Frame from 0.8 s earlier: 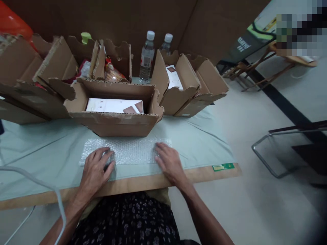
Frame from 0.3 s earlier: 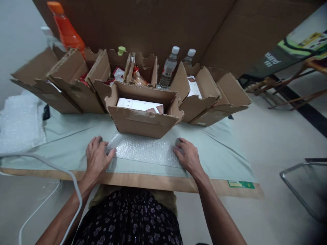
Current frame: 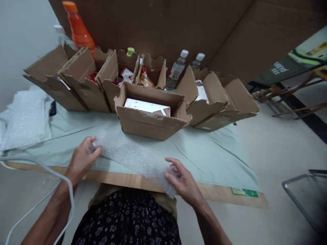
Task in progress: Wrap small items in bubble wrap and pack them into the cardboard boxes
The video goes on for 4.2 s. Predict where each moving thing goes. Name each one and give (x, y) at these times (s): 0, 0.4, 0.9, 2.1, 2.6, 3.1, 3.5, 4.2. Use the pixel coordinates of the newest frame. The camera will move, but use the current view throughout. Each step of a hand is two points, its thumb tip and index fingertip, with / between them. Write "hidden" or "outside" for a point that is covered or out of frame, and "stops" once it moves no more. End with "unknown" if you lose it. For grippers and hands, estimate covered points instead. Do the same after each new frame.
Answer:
bubble wrap sheet: (134, 160) (118, 164) (109, 151) (110, 150) (110, 151) (112, 144) (111, 167) (124, 173)
left hand: (100, 146)/(97, 140) (105, 128)/(96, 110) (100, 178)/(100, 158) (102, 164)/(104, 158) (101, 167)/(105, 158) (96, 159)/(93, 152) (108, 165)/(112, 157) (126, 177)/(128, 167)
right hand: (166, 172)/(163, 161) (133, 183)/(132, 162) (125, 159)/(120, 155) (118, 160)/(114, 155) (116, 163)/(110, 157) (114, 155)/(110, 149) (120, 162)/(124, 149) (132, 171)/(133, 159)

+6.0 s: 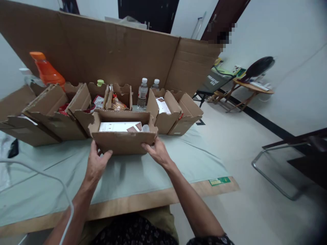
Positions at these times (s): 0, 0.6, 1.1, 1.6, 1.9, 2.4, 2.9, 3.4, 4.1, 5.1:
bubble wrap sheet: (146, 128) (162, 148) (166, 172) (157, 155) (152, 149) hidden hidden hidden hidden hidden
cardboard box with white carton: (124, 134) (134, 146) (149, 157) (153, 138) (152, 134) (142, 102) stops
cardboard box with orange-red snack bag: (120, 98) (120, 98) (120, 98) (120, 98) (120, 98) (120, 98) (120, 98) (119, 107) (149, 160) (150, 129)
left hand: (113, 149)/(104, 137) (109, 171)/(99, 154) (132, 164)/(120, 147) (150, 167)/(139, 146) (142, 159)/(138, 143) (133, 141)/(128, 133) (124, 169)/(127, 163) (118, 171)/(120, 163) (119, 176)/(110, 160) (91, 182)/(96, 173)
right hand: (145, 145)/(146, 135) (154, 166)/(158, 150) (171, 177)/(175, 160) (160, 160)/(161, 155) (157, 157)/(158, 154) (151, 143)/(150, 143) (141, 139)/(140, 128) (125, 114)/(123, 113) (175, 181)/(176, 164) (76, 164)/(68, 169)

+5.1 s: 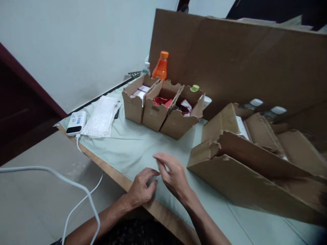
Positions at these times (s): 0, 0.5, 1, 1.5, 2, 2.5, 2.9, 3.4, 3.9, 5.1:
bubble wrap sheet: (104, 116) (104, 116) (102, 115) (143, 148) (179, 192) (192, 205) (189, 199) (188, 199) (187, 198) (187, 196)
left hand: (155, 179)/(161, 175) (153, 178)/(160, 169) (153, 177)/(158, 170) (117, 148)/(136, 149) (173, 190)/(171, 185) (179, 191)/(173, 189) (172, 198)/(160, 186) (171, 188)/(161, 182) (163, 183)/(159, 169) (176, 199)/(181, 197)
right hand: (158, 159)/(150, 158) (100, 130)/(99, 131) (100, 124)/(100, 126) (159, 162)/(154, 166) (210, 230)/(202, 234) outside (242, 233)/(232, 222) (227, 221)/(224, 215) (226, 214)/(226, 203) (241, 237)/(234, 225)

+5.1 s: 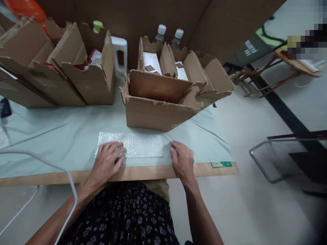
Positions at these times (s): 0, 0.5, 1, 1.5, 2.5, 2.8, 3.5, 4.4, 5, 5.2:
bubble wrap sheet: (131, 145) (129, 149) (117, 155) (109, 143) (112, 145) (114, 143) (115, 141) (123, 164) (137, 160) (177, 139)
left hand: (121, 154)/(126, 150) (100, 152)/(99, 152) (98, 138)/(101, 127) (105, 165)/(108, 158) (103, 159)/(106, 153) (103, 158)/(104, 150) (100, 156)/(100, 148) (120, 166)/(128, 155) (133, 162)/(141, 161) (132, 152)/(134, 133)
right hand: (169, 147)/(167, 142) (154, 144)/(154, 143) (128, 168)/(123, 162) (133, 158)/(129, 152) (124, 157)/(119, 153) (120, 158)/(114, 154) (122, 147)/(117, 143) (126, 166)/(118, 155) (141, 162)/(135, 155) (194, 141)/(185, 132)

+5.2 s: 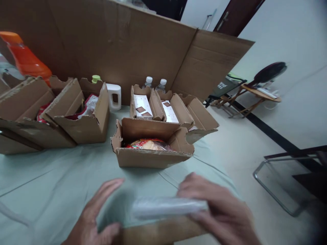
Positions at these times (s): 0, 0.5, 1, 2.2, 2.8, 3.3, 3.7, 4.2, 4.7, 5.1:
bubble wrap sheet: (169, 208) (134, 130) (127, 131) (99, 170) (72, 184) (79, 183) (96, 167) (112, 121) hidden hidden
cardboard box with orange-red snack bag: (150, 144) (150, 144) (150, 144) (141, 164) (97, 161) (97, 155) (105, 146) (116, 108) stops
left hand: (119, 212)/(123, 184) (123, 187)/(114, 163) (123, 187)/(113, 163) (101, 219)/(90, 184) (99, 234)/(71, 210) (109, 230)/(92, 207) (122, 212)/(111, 189) (131, 159)/(126, 141) (106, 183)/(108, 170) (93, 190)/(99, 178)
right hand: (188, 209)/(177, 199) (143, 129)/(140, 133) (142, 131)/(135, 127) (160, 197)/(166, 171) (126, 153)/(135, 131) (126, 149)/(126, 134) (131, 146)/(127, 136) (138, 149)/(133, 146) (121, 156)/(116, 149) (105, 148)/(104, 133)

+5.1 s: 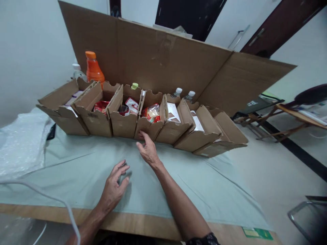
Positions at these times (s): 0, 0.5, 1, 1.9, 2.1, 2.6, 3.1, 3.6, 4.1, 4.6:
cardboard box with dark red pouch: (126, 112) (125, 112) (123, 154) (155, 145) (155, 145) (157, 144) (179, 138) stops
left hand: (126, 176)/(130, 168) (122, 174)/(125, 167) (91, 193)/(82, 177) (134, 171)/(124, 155) unknown
right hand: (138, 144)/(138, 132) (129, 123)/(129, 113) (146, 178)/(140, 181) (184, 179)/(182, 169) (186, 185)/(185, 174) (179, 175)/(182, 163) (150, 191)/(145, 188) (39, 162)/(31, 167) (24, 159)/(29, 157) (21, 150)/(23, 153)

